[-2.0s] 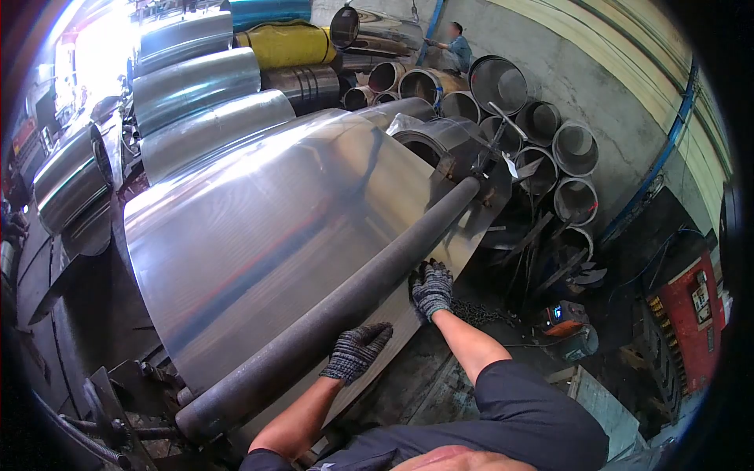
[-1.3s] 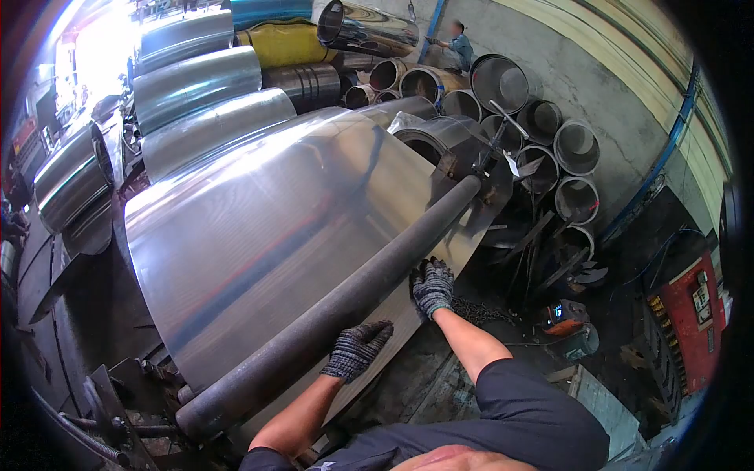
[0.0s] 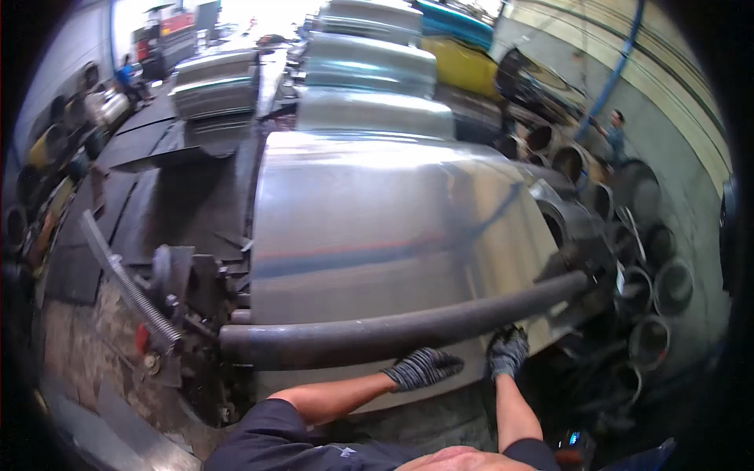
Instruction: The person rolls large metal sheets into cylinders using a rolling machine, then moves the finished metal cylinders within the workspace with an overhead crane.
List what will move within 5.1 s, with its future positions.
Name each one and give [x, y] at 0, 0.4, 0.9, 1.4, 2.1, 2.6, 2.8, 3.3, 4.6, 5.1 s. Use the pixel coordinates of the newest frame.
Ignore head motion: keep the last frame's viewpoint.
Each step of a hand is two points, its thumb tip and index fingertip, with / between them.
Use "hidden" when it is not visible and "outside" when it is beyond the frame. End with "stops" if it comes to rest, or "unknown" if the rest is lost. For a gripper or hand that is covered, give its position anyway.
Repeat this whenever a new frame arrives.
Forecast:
large shiny metal sheet: [395, 241] [419, 241] [424, 246] [502, 279] [576, 397] outside hidden hidden hidden hidden
left hand: [458, 370]/[459, 362] [459, 368]/[460, 361] [460, 368]/[461, 360] [463, 366]/[466, 360] [450, 359]/[452, 348] [453, 420]/[454, 404] [472, 437]/[476, 419] [604, 419]/[613, 403] unknown
right hand: [502, 332]/[510, 328] [504, 333]/[514, 329] [505, 331]/[516, 327] [504, 334]/[518, 329] [499, 424]/[497, 419] outside unknown

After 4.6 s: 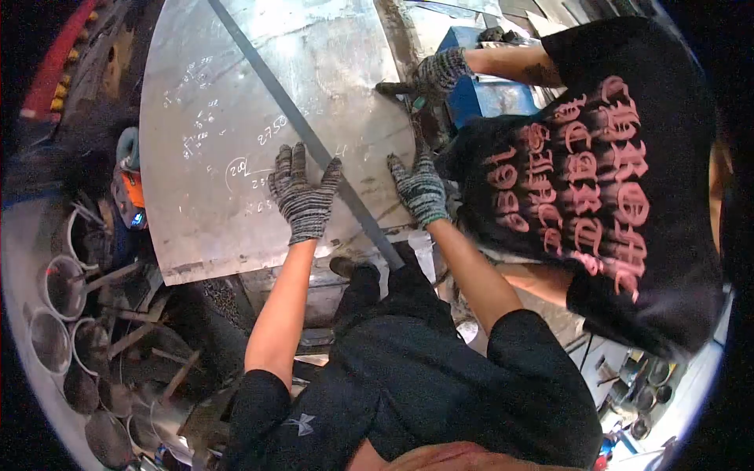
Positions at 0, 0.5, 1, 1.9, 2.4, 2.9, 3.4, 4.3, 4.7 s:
left hand: [337, 167]/[303, 147] [345, 158]/[301, 140] [330, 156]/[298, 139] [328, 153]/[298, 132] [331, 164]/[298, 145] [311, 158]/[303, 131] [316, 157]/[309, 135] stops
right hand: [392, 160]/[423, 141] [388, 179]/[405, 149] [386, 162]/[409, 142] [390, 166]/[407, 146] [386, 156]/[418, 155] [388, 226]/[402, 227] [408, 350]/[415, 350] [400, 425]/[410, 437] [406, 429]/[414, 437]

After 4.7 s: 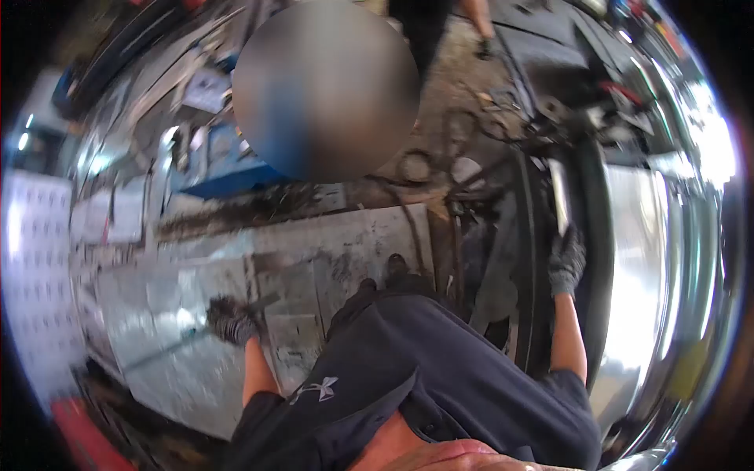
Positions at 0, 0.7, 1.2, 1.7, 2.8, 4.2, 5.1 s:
left hand: [230, 300]/[217, 301] [225, 304]/[208, 305] [243, 261]/[224, 253] [311, 203]/[292, 190] [258, 230]/[244, 235] [267, 245]/[259, 251] [343, 68]/[342, 75]
right hand: [559, 237]/[573, 226] [554, 239]/[579, 230] [559, 258]/[574, 256] [562, 266]/[583, 262] [559, 264]/[582, 259] [544, 197]/[550, 190] [476, 53]/[477, 62]

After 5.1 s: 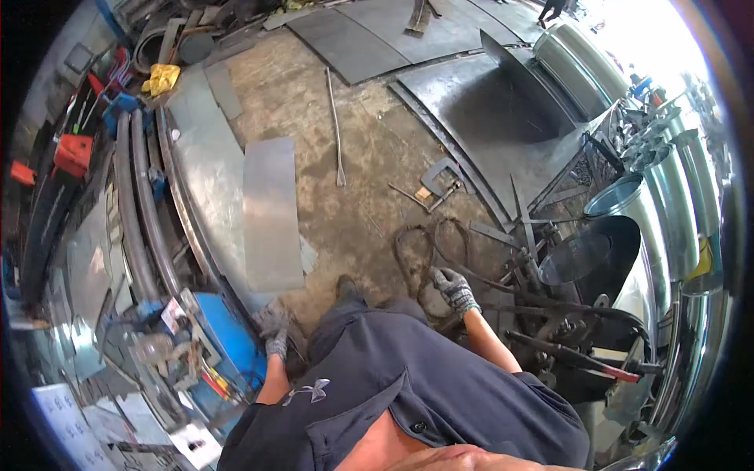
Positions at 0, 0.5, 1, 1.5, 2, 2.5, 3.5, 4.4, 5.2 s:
left hand: [282, 323]/[284, 325] [312, 166]/[309, 172] [304, 129]/[301, 139] [307, 44]/[306, 52] [336, 8]/[335, 14] [339, 4]/[334, 10] outside outside outside
right hand: [438, 274]/[438, 277] [435, 251]/[438, 254] [402, 38]/[402, 46] [415, 59]/[412, 67] [405, 29]/[409, 34] outside outside outside outside

